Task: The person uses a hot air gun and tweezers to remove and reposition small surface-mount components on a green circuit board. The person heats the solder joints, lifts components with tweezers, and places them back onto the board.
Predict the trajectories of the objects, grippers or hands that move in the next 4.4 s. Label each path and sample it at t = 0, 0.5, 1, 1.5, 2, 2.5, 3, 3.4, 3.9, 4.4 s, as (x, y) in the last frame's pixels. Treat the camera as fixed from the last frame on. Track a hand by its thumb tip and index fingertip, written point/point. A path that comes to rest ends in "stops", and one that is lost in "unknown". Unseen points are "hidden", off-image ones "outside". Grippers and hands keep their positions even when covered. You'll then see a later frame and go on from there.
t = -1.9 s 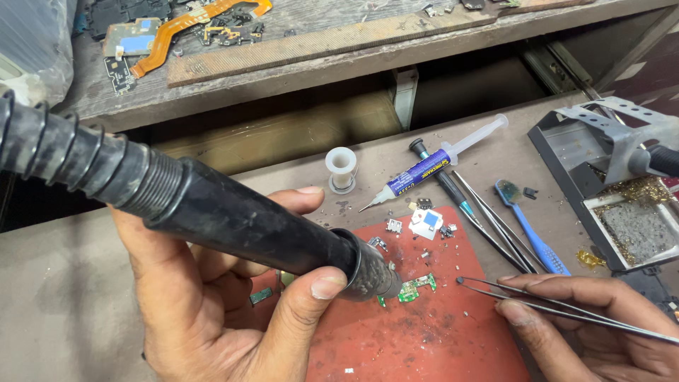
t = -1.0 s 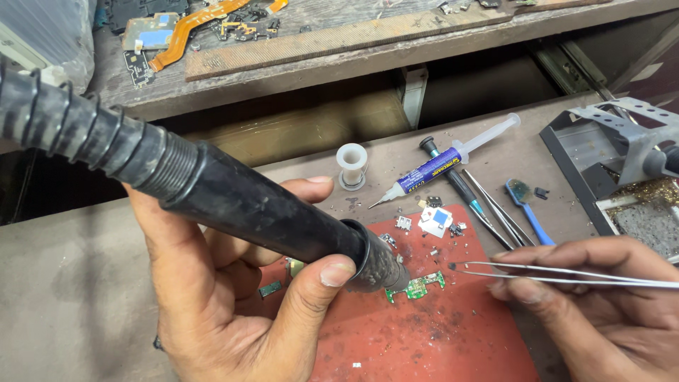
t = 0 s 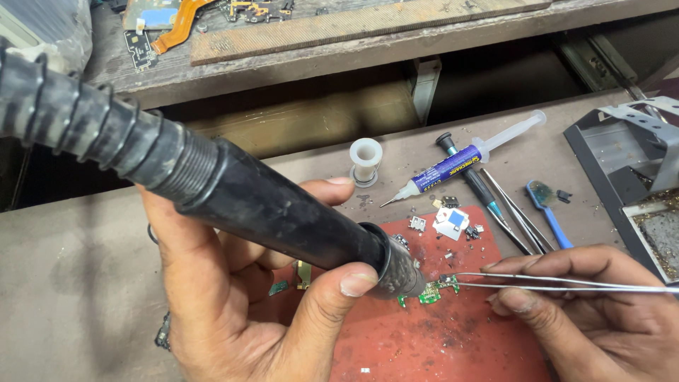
black hot air gun: (289, 219) (282, 217) (271, 210) (286, 217) (284, 215) (296, 221) (299, 219) (298, 216) (300, 220) (295, 215)
long metal tweezers: (571, 284) (569, 287) (567, 288) (543, 272) (544, 273) (550, 273) stops
tiny dark surface-mount component: (446, 275) (441, 279) (436, 282) (428, 287) (429, 287) (437, 283) stops
left hand: (370, 255)/(174, 136) (359, 255)/(151, 144) (350, 245)/(124, 141) (366, 255)/(148, 129) (365, 257)/(144, 135) (376, 264)/(167, 140) (382, 263)/(179, 139) (384, 260)/(170, 136) (387, 261)/(174, 138) (381, 254)/(160, 133)
right hand: (517, 287)/(534, 273) (521, 286)/(536, 273) (508, 293)/(519, 275) (498, 291)/(504, 268) (502, 291)/(509, 270) (506, 287)/(515, 266) stops

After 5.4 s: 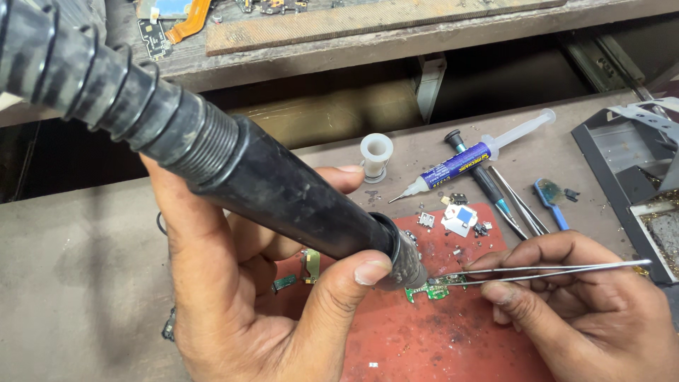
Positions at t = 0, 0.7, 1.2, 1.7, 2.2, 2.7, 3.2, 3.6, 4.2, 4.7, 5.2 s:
black hot air gun: (297, 199) (308, 202) (310, 205) (318, 209) (309, 204) (314, 204) (315, 203) (315, 201) (301, 201) (298, 195) (305, 201)
left hand: (386, 242)/(170, 115) (398, 248)/(183, 114) (400, 254)/(179, 114) (403, 254)/(188, 122) (390, 254)/(195, 129) (397, 251)/(193, 121) (395, 249)/(193, 117) (399, 250)/(195, 118) (386, 249)/(164, 129) (403, 249)/(148, 124) (401, 249)/(162, 132)

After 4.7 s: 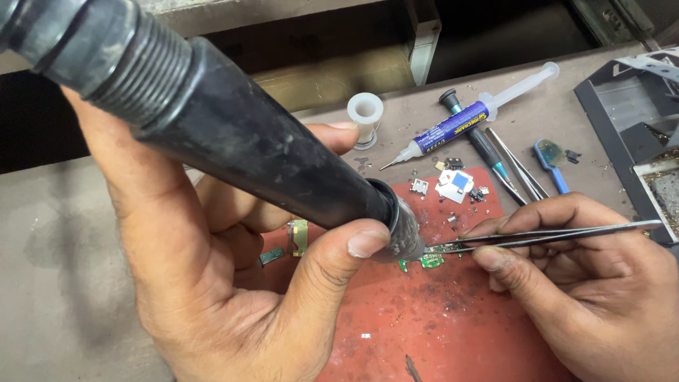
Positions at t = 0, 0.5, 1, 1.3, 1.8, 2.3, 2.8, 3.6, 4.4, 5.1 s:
black hot air gun: (267, 151) (275, 157) (272, 156) (275, 151) (280, 151) (274, 153) (289, 159) (282, 157) (283, 157) (288, 155)
left hand: (390, 208)/(82, 68) (389, 210)/(99, 77) (378, 212)/(95, 71) (366, 212)/(108, 73) (371, 214)/(120, 60) (367, 210)/(112, 65) (380, 212)/(121, 50) (366, 212)/(119, 66) (359, 211)/(125, 77) (367, 213)/(124, 71)

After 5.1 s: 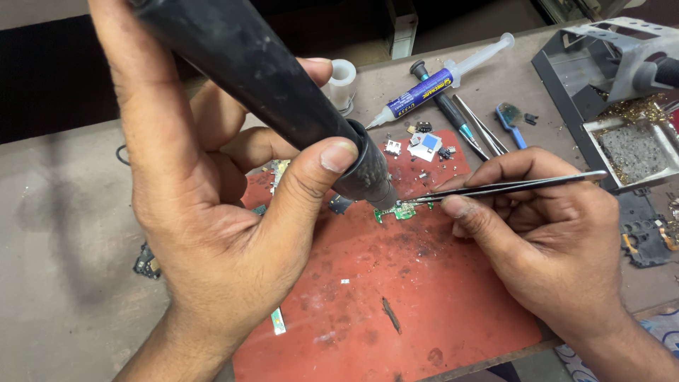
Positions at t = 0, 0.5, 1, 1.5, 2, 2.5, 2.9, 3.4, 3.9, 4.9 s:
black hot air gun: (265, 81) (262, 78) (260, 78) (283, 88) (282, 90) (273, 89) (269, 85) (261, 79) stops
long metal tweezers: (505, 188) (508, 186) (504, 185) (507, 185) (506, 183) (522, 181) (511, 188) (521, 178) (506, 159) (519, 158)
small green circuit board: (404, 211) (404, 211) (404, 211) (404, 211) (404, 211) (403, 208) (404, 205) (403, 197) stops
left hand: (336, 128)/outside (334, 123)/outside (332, 128)/(105, 5) (332, 131)/(146, 10) (337, 131)/(134, 4) (337, 134)/(129, 7) (333, 127)/outside (329, 129)/(106, 12) (328, 129)/(107, 12) (336, 114)/outside
right hand: (459, 202)/(468, 181) (462, 200)/(472, 181) (460, 202)/(472, 179) (459, 200)/(472, 179) (458, 196)/(472, 175) (466, 199)/(484, 179) (459, 209)/(472, 189) (464, 197)/(478, 173) (461, 178)/(465, 158) (468, 176)/(473, 159)

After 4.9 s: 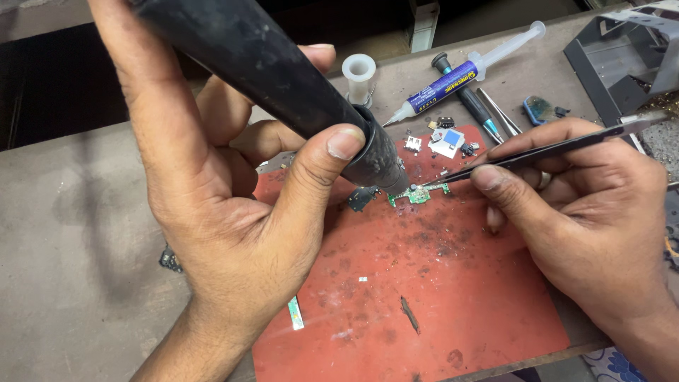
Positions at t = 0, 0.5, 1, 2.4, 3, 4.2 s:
long metal tweezers: (541, 152) (527, 160) (524, 162) stops
left hand: (344, 107)/outside (343, 122)/(110, 11) (343, 123)/(120, 14) (346, 112)/(100, 1) (347, 115)/(102, 3) (346, 122)/(103, 14)
right hand: (486, 171)/(491, 154) (480, 175)/(481, 155) (472, 180)/(476, 160) stops

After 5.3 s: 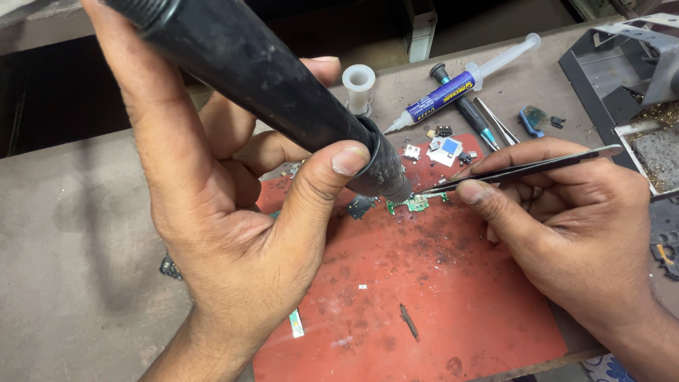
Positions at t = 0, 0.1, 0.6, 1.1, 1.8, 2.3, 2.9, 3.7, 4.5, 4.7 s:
black hot air gun: (265, 85) (265, 85) (242, 75) (220, 73) (225, 73) (228, 71) (230, 72) (230, 75) (234, 79) (238, 77)
long metal tweezers: (520, 171) (520, 171) (580, 137) (577, 125) (535, 95) (527, 97) (566, 117) (566, 171) (557, 183) (556, 182)
small square silver component: hidden hidden hidden hidden (436, 143) (434, 142) (445, 168) (440, 214) stops
left hand: (348, 135)/(107, 17) (353, 126)/(101, 12) (340, 124)/(48, 20) (325, 103)/(19, 32) (333, 118)/(23, 26) (331, 108)/(21, 23) (332, 118)/(29, 31) (329, 119)/(28, 21) (328, 121)/(39, 24) (335, 124)/(44, 21)
right hand: (469, 189)/(476, 171) (469, 190)/(476, 173) (519, 145)/(535, 130) (528, 135)/(546, 116) (495, 120)/(506, 80) (489, 122)/(500, 88) (517, 143)/(530, 113) (516, 198)/(518, 169) (509, 205)/(510, 182) (510, 204)/(510, 182)

